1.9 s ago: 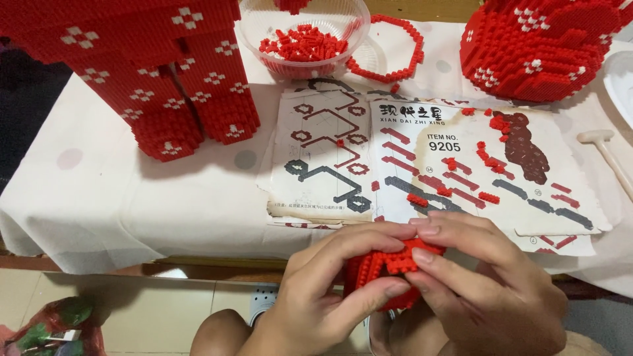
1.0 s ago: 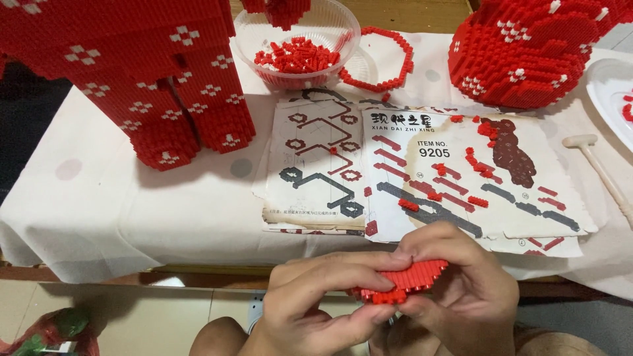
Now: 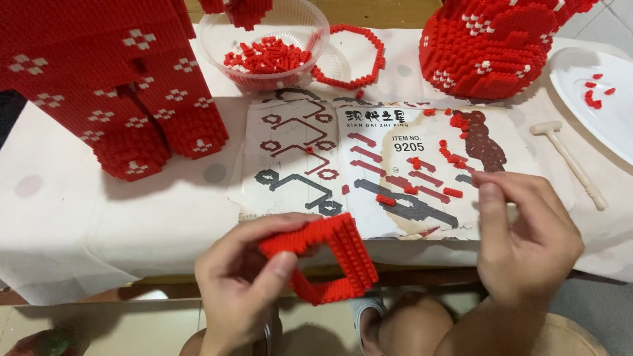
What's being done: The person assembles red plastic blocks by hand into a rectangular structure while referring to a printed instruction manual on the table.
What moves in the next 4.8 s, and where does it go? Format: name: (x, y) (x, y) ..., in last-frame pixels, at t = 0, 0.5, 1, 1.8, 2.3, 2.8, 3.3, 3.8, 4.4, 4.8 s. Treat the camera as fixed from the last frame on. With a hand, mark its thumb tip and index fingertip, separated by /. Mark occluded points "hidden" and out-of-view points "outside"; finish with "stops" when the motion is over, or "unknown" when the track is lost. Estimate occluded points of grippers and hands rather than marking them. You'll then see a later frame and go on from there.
red rectangular block frame: (321, 259) (338, 269) (343, 284) (349, 306) stops
small red brick: (410, 190) (401, 193) (399, 194) (348, 252) stops
left hand: (290, 252)/(294, 222) (324, 240)/(339, 227) (331, 243)/(343, 229) (350, 256)/(363, 248) (349, 253)/(362, 248) (350, 254)/(363, 250) (350, 255)/(363, 252) (351, 256)/(362, 252) (353, 257)/(364, 253) (354, 260)/(365, 254)
right hand: (494, 182)/(480, 178) (411, 196)/(410, 189) (415, 194)/(411, 190) (374, 245)/(381, 245) (375, 244)/(379, 247) (375, 246)/(375, 247) (374, 242)/(374, 247) (374, 242)/(375, 248) (377, 242)/(369, 252) (375, 248)/(371, 257)

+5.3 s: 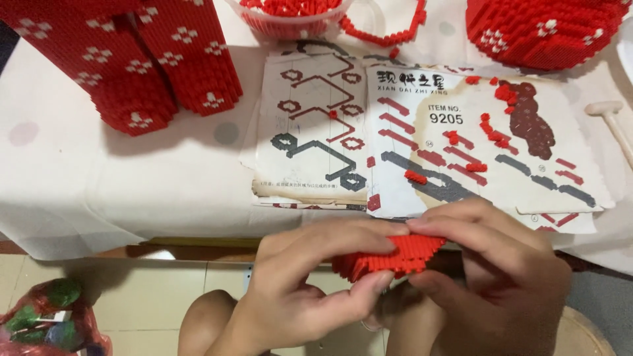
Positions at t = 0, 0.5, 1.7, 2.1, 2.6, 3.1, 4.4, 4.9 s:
red rectangular block frame: (390, 257) (397, 272) (401, 263) (420, 267) outside outside outside outside
small red brick: (476, 167) (476, 167) (476, 167) (476, 167) (476, 167) (476, 167) (464, 156) (529, 314)
left hand: (387, 278)/(387, 245) (392, 302)/(380, 272) (391, 294)/(379, 244) outside outside outside outside/(307, 325) outside
right hand: (415, 276)/(416, 223) (405, 289)/(415, 242) (414, 277)/(429, 238) (460, 251)/(447, 221) outside outside (469, 157)/(469, 143) (531, 287)/(524, 269)

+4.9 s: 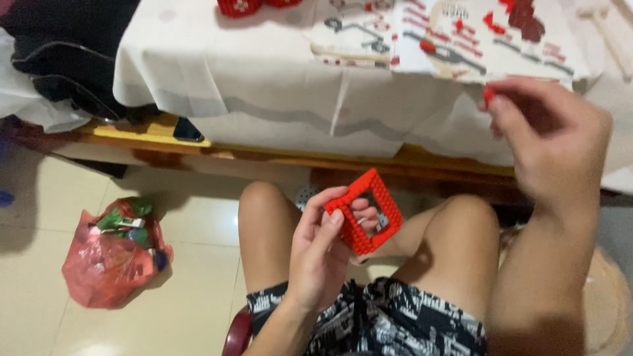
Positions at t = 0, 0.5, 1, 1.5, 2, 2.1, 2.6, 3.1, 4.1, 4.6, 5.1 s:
red rectangular block frame: (363, 212) (452, 291) (515, 335) outside outside outside outside outside outside (504, 332) (474, 300)
small red brick: (489, 95) (482, 337) outside outside outside outside outside outside hidden hidden hidden
left hand: (337, 215)/(344, 193) (402, 313)/(407, 251) (459, 337)/(475, 299) (464, 351)/(483, 322) outside/(491, 340) outside/(492, 335) outside/(492, 337) outside/(487, 339) outside/(479, 323) (439, 342)/(466, 306) (434, 314)/(439, 274)
right hand: (498, 95)/(495, 87) (482, 321)/(491, 321) outside outside outside outside outside outside outside outside/(547, 300) (504, 333)/(519, 274)

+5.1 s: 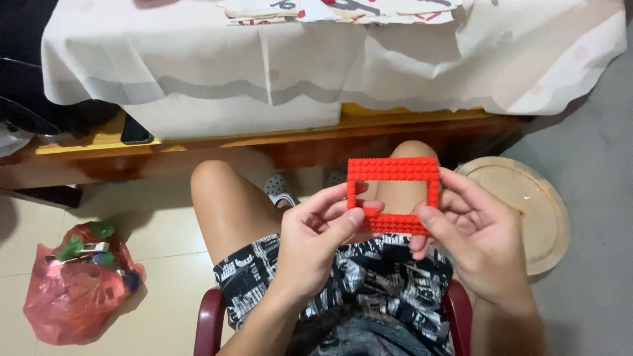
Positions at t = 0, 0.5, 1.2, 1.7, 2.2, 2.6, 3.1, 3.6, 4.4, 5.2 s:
red rectangular block frame: (393, 196) (304, 137) outside outside outside outside outside outside outside outside
left hand: (359, 212)/(363, 184) (281, 155)/(286, 142) (311, 1)/outside (320, 8)/outside (316, 7)/outside (319, 7)/outside (319, 9)/outside (321, 7)/outside (323, 10)/outside (330, 17)/(325, 1)
right hand: (419, 215)/(426, 167) (402, 40)/(392, 34) outside (339, 3)/(341, 2) (339, 0)/(337, 3) outside/(339, 1) (341, 2)/(339, 5) (342, 7)/(339, 5) (345, 1)/(341, 5) (345, 11)/(344, 6)

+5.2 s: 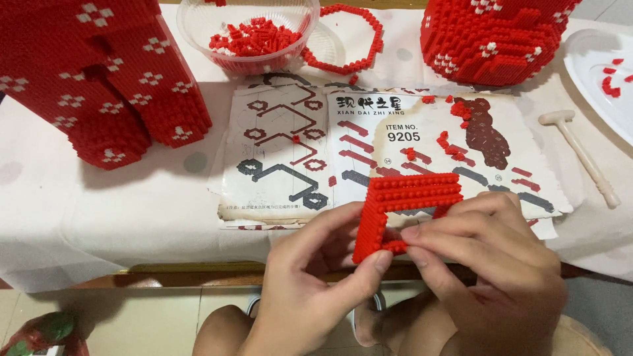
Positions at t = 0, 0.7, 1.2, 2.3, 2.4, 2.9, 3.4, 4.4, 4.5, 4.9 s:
red rectangular block frame: (407, 216) (339, 193) (265, 166) (276, 198) (283, 202) (285, 216) (287, 217) (340, 202) (335, 202) (349, 211)
small red brick: hidden hidden hidden hidden hidden hidden (459, 145) (451, 220) (424, 244) (368, 243)
left hand: (385, 260)/(375, 211) (317, 250)/(295, 199) (228, 212)/(216, 172) (229, 223)/(244, 190) (236, 229)/(252, 193) (257, 248)/(256, 199) (259, 248)/(257, 201) (315, 232)/(308, 187) (313, 237)/(302, 185) (327, 250)/(312, 197)
right hand: (409, 241)/(408, 238) (500, 224)/(493, 229) (486, 150)/(473, 138) (452, 113)/(450, 106) (453, 121)/(454, 111) (459, 127)/(464, 127) (467, 149)/(467, 146) (462, 202)/(463, 208) (433, 241)/(434, 233) (376, 239)/(374, 239)

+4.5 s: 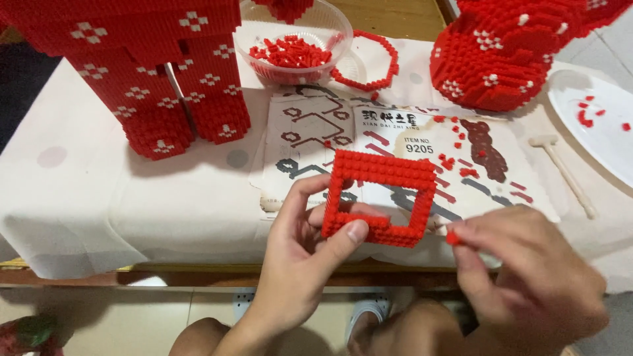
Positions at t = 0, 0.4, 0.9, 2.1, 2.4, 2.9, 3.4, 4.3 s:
red rectangular block frame: (379, 198) (389, 207) (390, 211) (393, 216) (393, 215) (393, 216) (393, 216) (370, 205)
small red brick: (453, 237) (402, 237) (403, 241) (407, 245) (408, 248) (407, 247) (407, 246) hidden
left hand: (361, 227)/(346, 183) (372, 239)/(354, 193) (373, 247)/(354, 201) (377, 255)/(356, 208) (376, 253)/(353, 206) (377, 256)/(354, 209) (380, 259)/(355, 209) (352, 226)/(341, 195)
right hand: (460, 236)/(463, 228) (408, 233)/(409, 233) (414, 242)/(410, 241) (415, 244)/(414, 248) (418, 246)/(416, 250) (416, 241)/(414, 248) (419, 237)/(413, 250) (425, 244)/(421, 202)

